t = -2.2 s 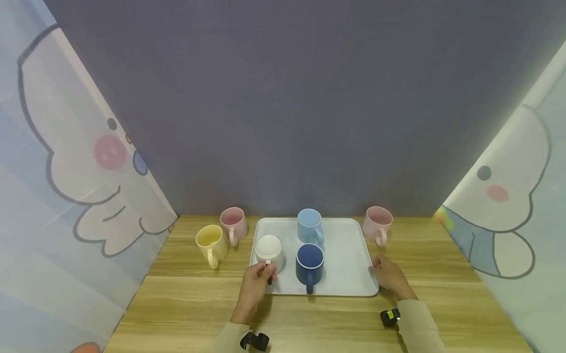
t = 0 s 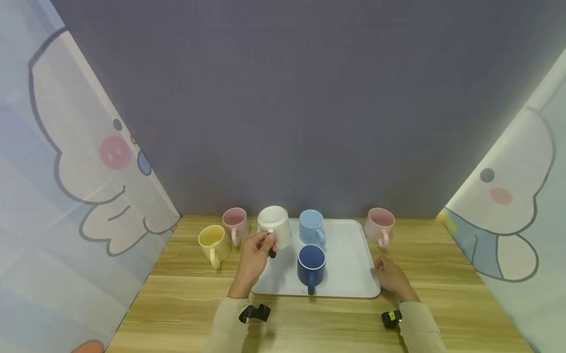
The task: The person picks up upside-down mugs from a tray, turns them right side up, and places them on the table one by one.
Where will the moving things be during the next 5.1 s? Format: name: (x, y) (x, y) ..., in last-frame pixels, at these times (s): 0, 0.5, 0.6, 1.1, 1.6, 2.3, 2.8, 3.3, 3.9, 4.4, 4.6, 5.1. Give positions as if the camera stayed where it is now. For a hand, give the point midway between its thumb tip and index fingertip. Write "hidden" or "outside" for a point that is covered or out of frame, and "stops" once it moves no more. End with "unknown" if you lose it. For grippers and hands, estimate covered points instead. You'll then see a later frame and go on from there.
white mug with black handle: (275, 227) (283, 225) (284, 224) (284, 223) (285, 224) (296, 224) (307, 225) (310, 228) (329, 230) (377, 241) (393, 247) (411, 250)
left hand: (274, 243) (270, 243) (270, 242) (271, 243) (273, 244) (284, 244) (295, 247) (298, 250) (304, 260) (249, 266) (247, 272) (248, 273)
right hand: (378, 274) (378, 274) (378, 274) (378, 274) (378, 274) (342, 262) (322, 252) (326, 255) (336, 255) (375, 264) (389, 268) (406, 268)

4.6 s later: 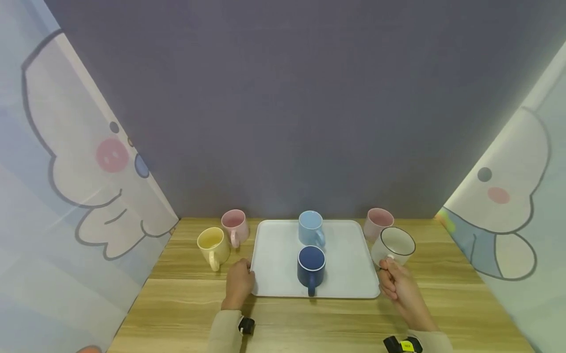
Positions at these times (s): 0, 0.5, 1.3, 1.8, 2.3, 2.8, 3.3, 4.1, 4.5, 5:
white mug with black handle: (394, 247) (411, 250) (406, 243) stops
right hand: (390, 269) (406, 268) (401, 259) (403, 260) (406, 253) (351, 247) (325, 244) (327, 245) stops

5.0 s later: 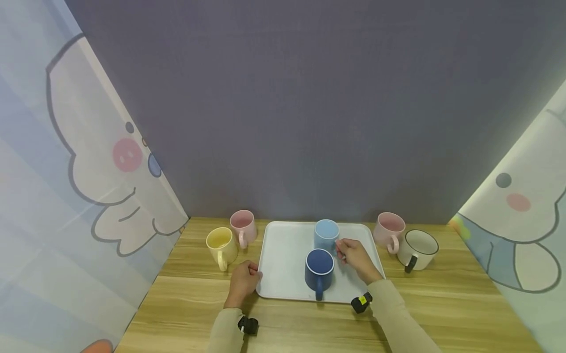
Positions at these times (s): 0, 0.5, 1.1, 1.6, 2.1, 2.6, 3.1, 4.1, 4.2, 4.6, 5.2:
light blue mug: (326, 235) (328, 230) (329, 224) (329, 223) (329, 219) (336, 218) (337, 221) (320, 222) (319, 222) (314, 224) (310, 224)
left hand: (257, 278) (256, 278) (256, 278) (256, 278) (256, 278) (256, 277) (256, 277) (312, 245) (309, 244) (307, 246) (302, 247)
right hand: (339, 250) (342, 244) (345, 237) (345, 235) (351, 231) (356, 234) (356, 237) (340, 239) (338, 241) (333, 246) (327, 249)

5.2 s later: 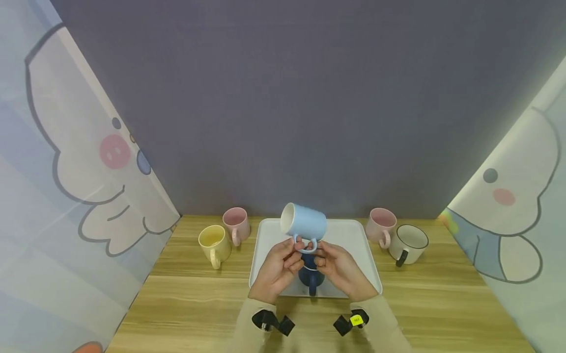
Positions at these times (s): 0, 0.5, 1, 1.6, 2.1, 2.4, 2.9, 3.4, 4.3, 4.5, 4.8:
light blue mug: (303, 222) (263, 230) (242, 245) (235, 253) stops
left hand: (296, 244) (262, 252) (238, 265) (231, 273) (232, 276) (233, 276) (229, 273) (266, 270) (319, 289) (318, 288) (315, 284)
right hand: (320, 246) (370, 264) (381, 273) stops

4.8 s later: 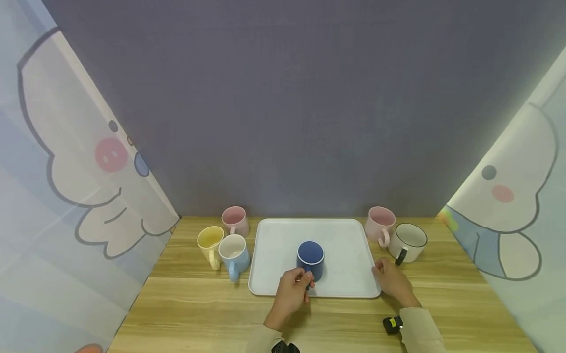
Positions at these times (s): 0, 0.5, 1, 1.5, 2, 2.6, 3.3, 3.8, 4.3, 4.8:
dark blue mug: (310, 261) (303, 252) (300, 237) (301, 234) (302, 235) (302, 235) (308, 237) (322, 241) (362, 254) (401, 271)
left hand: (314, 284) (304, 272) (300, 258) (302, 254) (298, 253) (290, 255) (297, 259) (317, 269) (287, 271) (261, 280)
right hand: (379, 273) (379, 273) (379, 273) (379, 273) (380, 274) (379, 274) (336, 266) (339, 264) (374, 282) (413, 298)

